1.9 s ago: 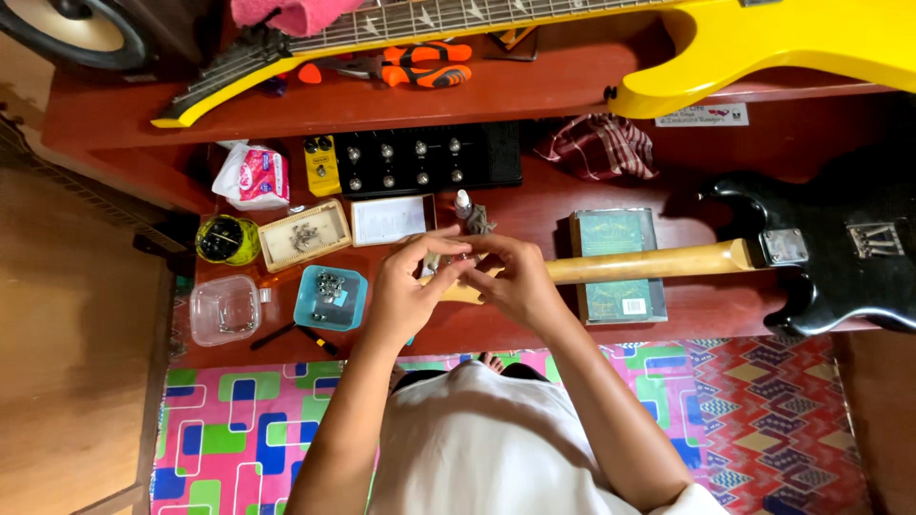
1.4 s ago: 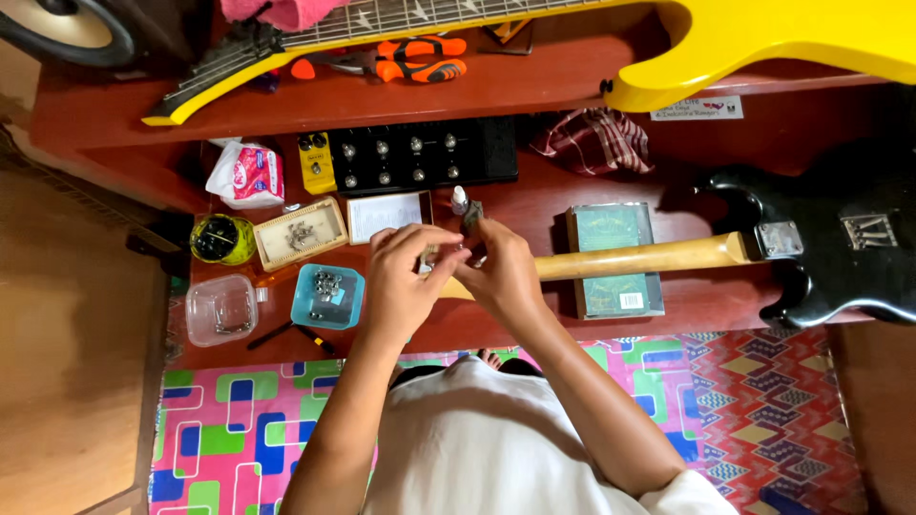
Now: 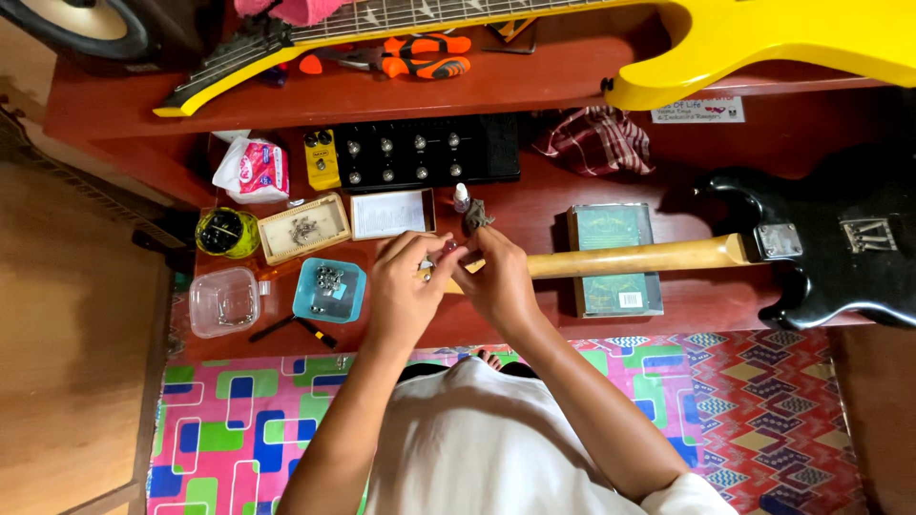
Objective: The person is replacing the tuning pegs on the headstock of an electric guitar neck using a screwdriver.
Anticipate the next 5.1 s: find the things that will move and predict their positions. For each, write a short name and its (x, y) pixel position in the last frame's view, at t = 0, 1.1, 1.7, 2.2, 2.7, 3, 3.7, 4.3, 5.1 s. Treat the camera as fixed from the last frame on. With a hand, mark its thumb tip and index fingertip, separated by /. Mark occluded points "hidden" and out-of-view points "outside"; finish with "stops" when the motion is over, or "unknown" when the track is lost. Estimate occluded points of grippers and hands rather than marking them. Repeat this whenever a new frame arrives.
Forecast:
red-handled screwdriver: (449, 248) (246, 312) (221, 296) (285, 294) (379, 267) (401, 258) (402, 258) (397, 264) (239, 316)
chrome tuning peg: hidden hidden (354, 293) (330, 307) (414, 283) (434, 270) (434, 272) (427, 273) (426, 273)
left hand: (463, 251)/(449, 245) (227, 296)/(247, 291) (233, 284)/(248, 296) (312, 297)/(323, 291) (410, 270)/(410, 261) (430, 260)/(425, 255) (430, 267)/(423, 257) (427, 266)/(422, 259) (251, 320)/(267, 303)
right hand: (461, 253)/(468, 259) (386, 324)/(382, 312) (349, 294)/(351, 294) (330, 306)/(334, 306) (420, 297)/(420, 288) (447, 285)/(437, 277) (448, 287)/(447, 273) (438, 293)/(438, 288) (328, 340)/(329, 319)

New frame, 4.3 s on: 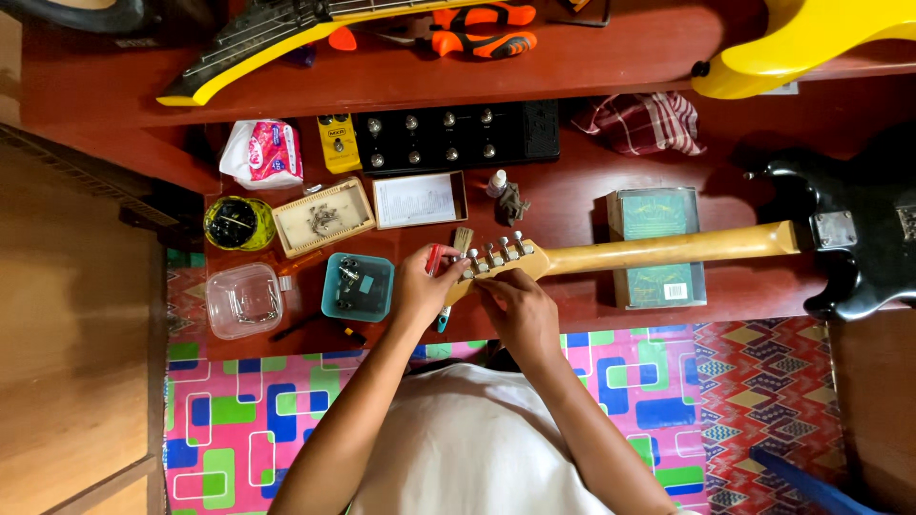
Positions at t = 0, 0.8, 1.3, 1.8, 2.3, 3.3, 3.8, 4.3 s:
red-handled screwdriver: (434, 260) (263, 317) (307, 323) (318, 326) (311, 330) (319, 330) (415, 297) (443, 294)
teal plastic container: (358, 286) (358, 286) (358, 286) (368, 302) (366, 297) (366, 288) stops
left hand: (467, 263)/(460, 255) (277, 322)/(292, 302) (320, 314)/(323, 307) (329, 317)/(325, 328) (326, 309)/(328, 307) (331, 315)/(328, 319) (431, 293)/(432, 283) (455, 290)/(465, 269)
right hand: (480, 292)/(480, 287) (362, 342)/(360, 318) (388, 302)/(383, 298) (379, 312)/(382, 318) (367, 315)/(374, 315) (359, 279)/(346, 266) (490, 284)/(487, 274) (477, 284)/(485, 285)

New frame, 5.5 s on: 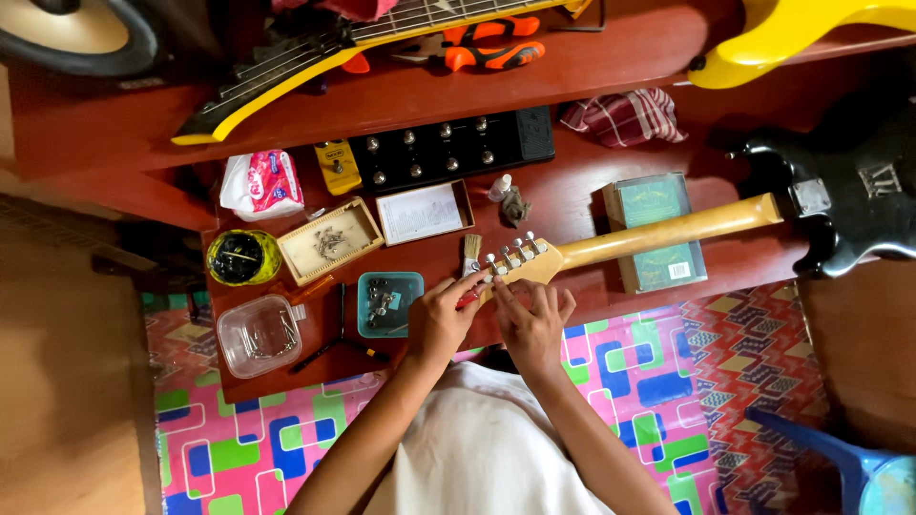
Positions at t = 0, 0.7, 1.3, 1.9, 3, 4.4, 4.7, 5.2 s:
red-handled screwdriver: (468, 298) (466, 301) (576, 255) (578, 263) (555, 261) (540, 259) (529, 259) (511, 257)
left hand: (482, 290)/(485, 275) (483, 289)/(483, 266) (567, 293)/(521, 213) (490, 284)/(493, 278) (489, 285)/(491, 277) (553, 271)/(546, 253) (536, 265)/(533, 257) (522, 266)/(513, 249)
right hand: (502, 297)/(494, 281) (507, 298)/(501, 283) (552, 276)/(539, 244) (558, 258)/(542, 271) (535, 259)/(525, 274) (519, 277)/(512, 247) (523, 274)/(518, 261) (509, 274)/(504, 249)

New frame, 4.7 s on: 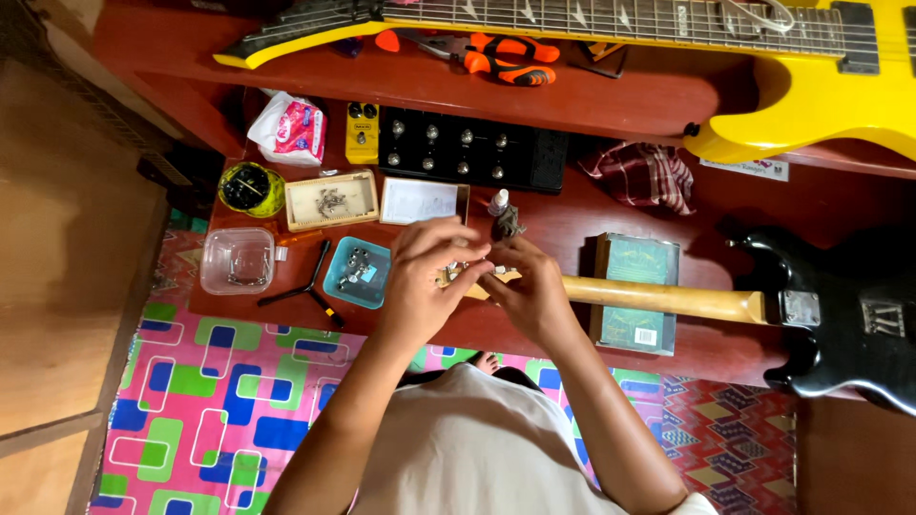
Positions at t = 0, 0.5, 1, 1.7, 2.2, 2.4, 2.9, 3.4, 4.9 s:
red-handled screwdriver: (487, 259) (470, 251) (475, 251) (479, 254) (485, 259) (474, 257) (480, 265) (481, 259) (473, 260)
left hand: (488, 264)/(486, 254) (474, 260)/(469, 240) (481, 258)/(478, 239) (472, 261)/(481, 244) (477, 265)/(486, 251) (488, 271)/(480, 239) (490, 277)/(477, 240) stops

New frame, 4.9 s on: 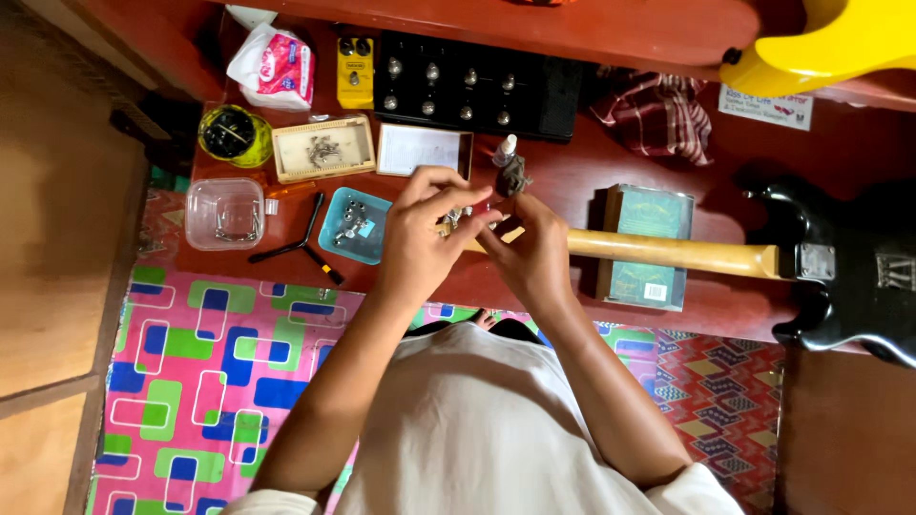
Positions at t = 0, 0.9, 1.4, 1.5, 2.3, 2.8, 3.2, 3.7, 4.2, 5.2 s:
red-handled screwdriver: (484, 207) (498, 210) (487, 204) (492, 204) (352, 196) (263, 208) (222, 180) (239, 194) (197, 194) (215, 241)
chrome tuning peg: hidden hidden hidden hidden hidden hidden hidden (335, 222) (281, 218) (281, 251)
left hand: (494, 214)/(490, 190) (497, 215)/(506, 198) (479, 212)/(486, 190) (483, 215)/(492, 191) (353, 193)/(333, 158) (243, 189)/(218, 153) (216, 159)/(239, 142) (281, 196)/(294, 190) (244, 184)/(257, 195) (255, 224)/(268, 230)
right hand: (479, 222)/(492, 214) (484, 226)/(494, 219) (489, 220)/(488, 217) (484, 220)/(494, 220) (474, 259)/(466, 246) (377, 256)/(374, 246) (375, 237)/(372, 238) (307, 212)/(306, 217) (395, 246)/(392, 232) (364, 229)/(361, 216)

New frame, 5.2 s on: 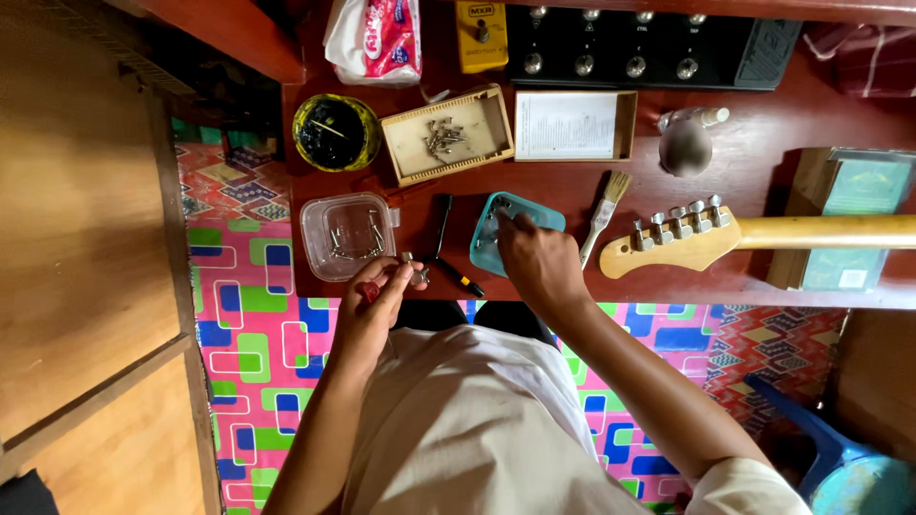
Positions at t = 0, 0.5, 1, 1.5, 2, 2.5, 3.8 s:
red-handled screwdriver: (369, 293) (390, 299) (552, 284) (588, 232) (593, 237) (592, 232) (453, 261)
chrome tuning peg: (415, 269) (434, 275) (585, 274) (600, 227) (599, 228) (600, 230) (622, 229)
left hand: (411, 267)/(419, 266) (444, 284)/(442, 266) (607, 281)/(597, 273) (629, 235)/(625, 230) (632, 242)/(622, 230) (635, 246)/(616, 228) (468, 262)/(462, 252)
right hand: (507, 234)/(502, 219) (518, 270)/(520, 266) (626, 311)/(628, 297) (682, 260)/(682, 247) (698, 257)/(693, 245) (671, 265)/(671, 253) (499, 213)/(504, 213)

